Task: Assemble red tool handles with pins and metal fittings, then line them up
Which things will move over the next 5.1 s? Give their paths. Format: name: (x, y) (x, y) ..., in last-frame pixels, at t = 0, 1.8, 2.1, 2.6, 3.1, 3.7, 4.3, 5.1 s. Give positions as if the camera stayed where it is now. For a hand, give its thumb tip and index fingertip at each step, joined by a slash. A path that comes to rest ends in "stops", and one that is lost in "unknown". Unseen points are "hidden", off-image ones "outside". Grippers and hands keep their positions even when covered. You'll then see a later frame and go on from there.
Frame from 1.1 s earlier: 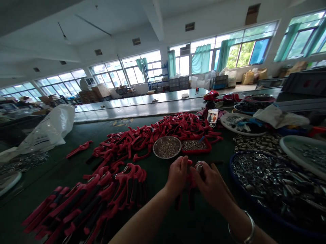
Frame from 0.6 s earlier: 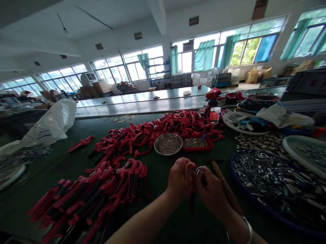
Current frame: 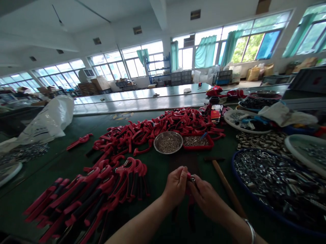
red tool handle with metal fitting: (190, 186) (189, 157) (189, 159) (188, 160) (186, 161) stops
left hand: (187, 168)/(188, 178) (196, 167)/(183, 146) (196, 172)/(187, 150) (195, 174)/(187, 151) (193, 139)/(192, 138) (186, 154)/(184, 156) (187, 156)/(186, 157) (195, 174)/(186, 153)

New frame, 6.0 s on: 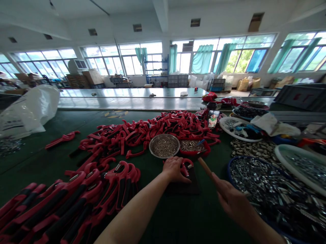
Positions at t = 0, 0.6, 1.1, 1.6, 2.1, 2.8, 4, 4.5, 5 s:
wooden-handled hammer: (212, 176) (205, 176) (221, 189) (213, 183) stops
small blue-handled tool: (201, 142) (201, 142) (201, 142) (201, 142) (203, 142) (195, 141) (192, 159) (202, 146) (199, 137)
left hand: (191, 184)/(184, 159) (190, 184)/(184, 160) (190, 183)/(184, 164) (181, 152)/(177, 164) (182, 167)/(178, 157) (180, 167)/(176, 156) (177, 165)/(176, 157) (177, 165)/(176, 156) (168, 154)/(168, 153)
right hand: (220, 192)/(211, 173) (213, 189)/(204, 171) (219, 192)/(215, 182) (188, 163)/(187, 163) (198, 143)/(202, 144) (192, 143)/(194, 143) (186, 159)/(189, 161) (195, 147)/(198, 147) (192, 143)/(197, 147)

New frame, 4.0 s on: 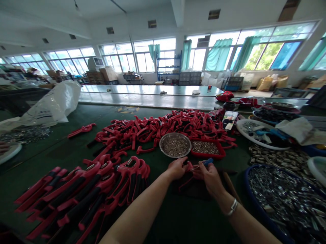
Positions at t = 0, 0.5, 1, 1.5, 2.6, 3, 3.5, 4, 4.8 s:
small blue-handled tool: (207, 162) (219, 150) (214, 139) (216, 142) stops
left hand: (189, 166)/(187, 157) (188, 166)/(187, 157) (180, 154)/(179, 153) (176, 151)/(176, 150) (188, 160)/(187, 161) (190, 164)/(189, 165) (191, 166)/(189, 165) (196, 157)/(195, 160) (188, 163)/(188, 162)
right hand: (200, 161)/(203, 163) (211, 150)/(213, 150) (206, 144)/(210, 150) (181, 147)/(181, 148) (204, 165)/(202, 166) (205, 166)/(203, 166) (203, 167)/(203, 170) (195, 162)/(194, 160) (196, 170)/(194, 171)

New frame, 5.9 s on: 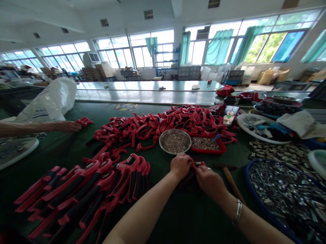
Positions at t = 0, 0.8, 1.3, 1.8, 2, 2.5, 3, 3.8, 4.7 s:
right hand: (199, 173)/(195, 169) (201, 164)/(200, 165) (201, 154)/(200, 154) (202, 164)/(200, 162) (201, 164)/(199, 163) (200, 166)/(197, 161) (200, 166)/(198, 161) stops

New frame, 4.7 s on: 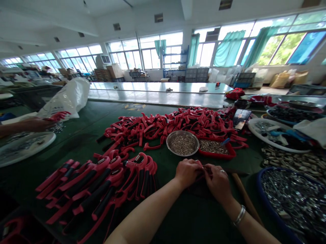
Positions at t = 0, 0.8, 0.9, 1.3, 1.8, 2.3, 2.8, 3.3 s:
red tool handle with metal fitting: (203, 173) (207, 173) stops
left hand: (203, 171)/(203, 169) (204, 170)/(204, 168) (205, 170)/(204, 168) (206, 170)/(205, 168) (206, 168)/(208, 168) (209, 170)/(209, 167) (207, 169)/(207, 170) (206, 169)/(206, 170)
right hand: (206, 170)/(206, 167) (209, 175)/(209, 166) (209, 174)/(210, 164) (210, 173)/(210, 163) (213, 171)/(212, 162) (214, 171)/(215, 161) (213, 173)/(213, 162) (214, 173)/(212, 163)

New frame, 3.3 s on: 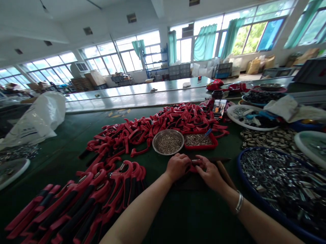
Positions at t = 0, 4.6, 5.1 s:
red tool handle with metal fitting: (194, 167) (120, 172) hidden
left hand: (190, 163)/(191, 164) (129, 176)/(117, 176) (162, 134)/(161, 131)

